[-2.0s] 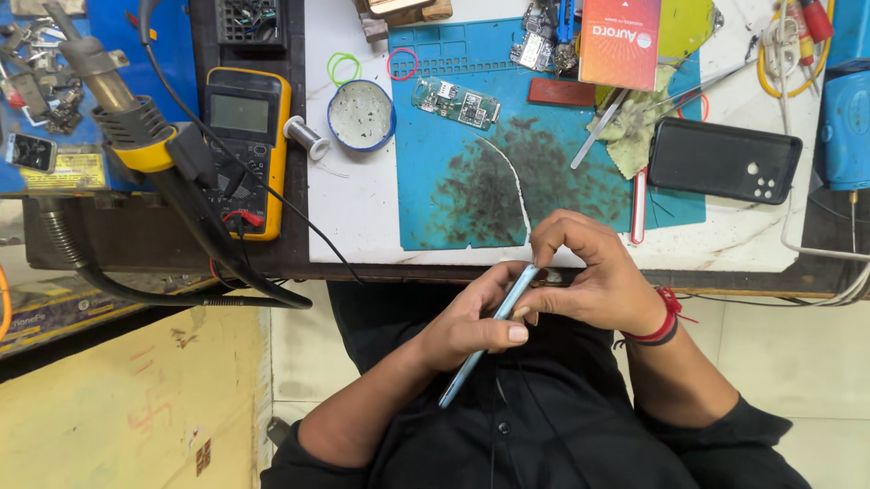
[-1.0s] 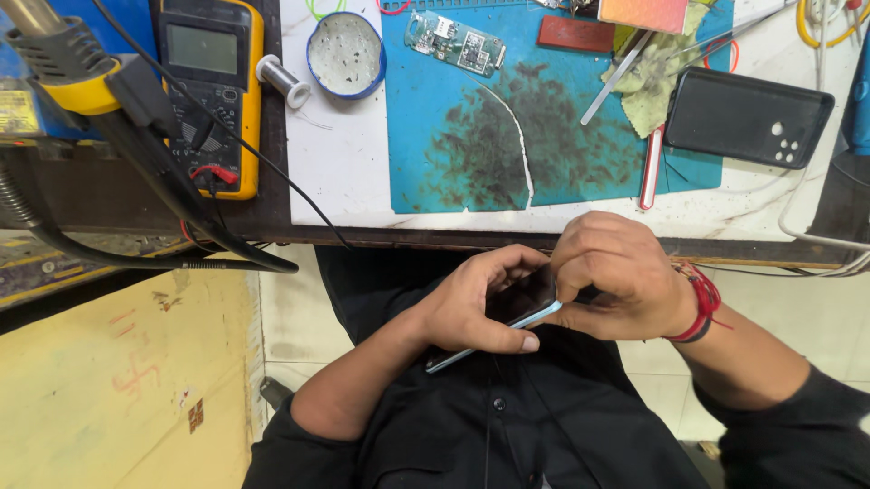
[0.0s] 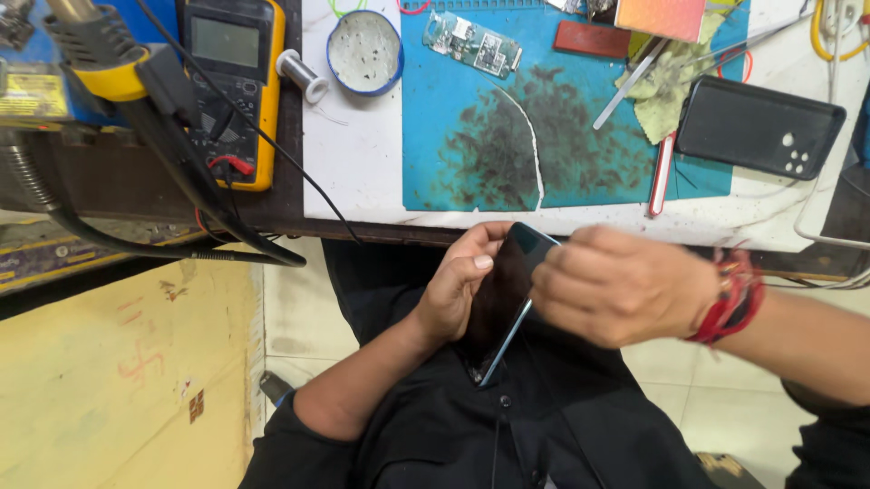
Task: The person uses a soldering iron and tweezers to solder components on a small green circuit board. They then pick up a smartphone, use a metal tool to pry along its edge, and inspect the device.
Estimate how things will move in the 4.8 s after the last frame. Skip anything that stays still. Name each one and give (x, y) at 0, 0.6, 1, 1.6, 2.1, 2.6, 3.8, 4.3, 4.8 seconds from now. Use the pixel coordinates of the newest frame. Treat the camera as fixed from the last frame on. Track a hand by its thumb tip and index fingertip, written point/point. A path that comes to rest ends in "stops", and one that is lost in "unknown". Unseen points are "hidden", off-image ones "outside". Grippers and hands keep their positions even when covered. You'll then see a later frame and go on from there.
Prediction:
light blue smartphone: (506, 299) (487, 258) (520, 194) (506, 160) (479, 130) (477, 128) (484, 124) (507, 131) (510, 137)
left hand: (483, 257)/(519, 228) (517, 261)/(497, 173) (553, 229)/(610, 177) (525, 207)/(513, 154) (524, 182)/(479, 108) (521, 185)/(472, 103) (529, 186)/(477, 94) (533, 207)/(473, 93) (542, 221)/(477, 90)
right hand: (561, 297)/(541, 281) (536, 290)/(549, 259) (575, 236)/(560, 214) (537, 225)/(548, 181) (529, 213)/(540, 167) (540, 205)/(554, 174) (544, 201)/(572, 165) (549, 186)/(582, 131) (557, 130)/(587, 70)

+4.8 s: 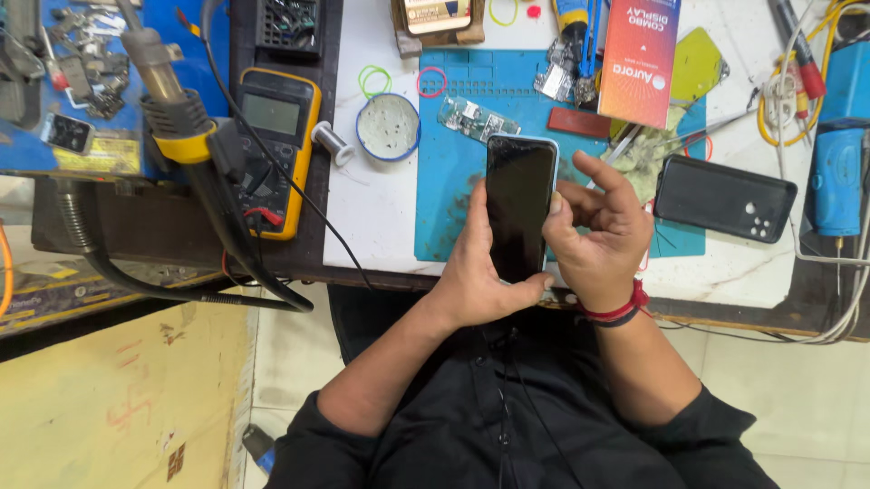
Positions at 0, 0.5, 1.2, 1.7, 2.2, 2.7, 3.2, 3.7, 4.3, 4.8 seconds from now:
light blue smartphone: (519, 208) (535, 212) (554, 227) (552, 278) (551, 271) (552, 272) (555, 263) (558, 262) (560, 251) (543, 227)
left hand: (547, 280)/(491, 169) (546, 286)/(495, 174) (539, 298)/(524, 179) (532, 341)/(562, 243) (532, 333)/(566, 256) (527, 333)/(565, 255) (533, 322)/(566, 247) (538, 323)/(567, 252) (544, 308)/(566, 235) (530, 292)/(547, 232)
right hand: (559, 203)/(584, 157) (585, 171)/(582, 142) (585, 164)/(580, 153) (594, 164)/(589, 189) (620, 160)/(592, 189) (608, 176)/(588, 192) (608, 160)/(591, 186) (615, 172)/(595, 188) (603, 190)/(589, 184) (517, 300)/(535, 255)

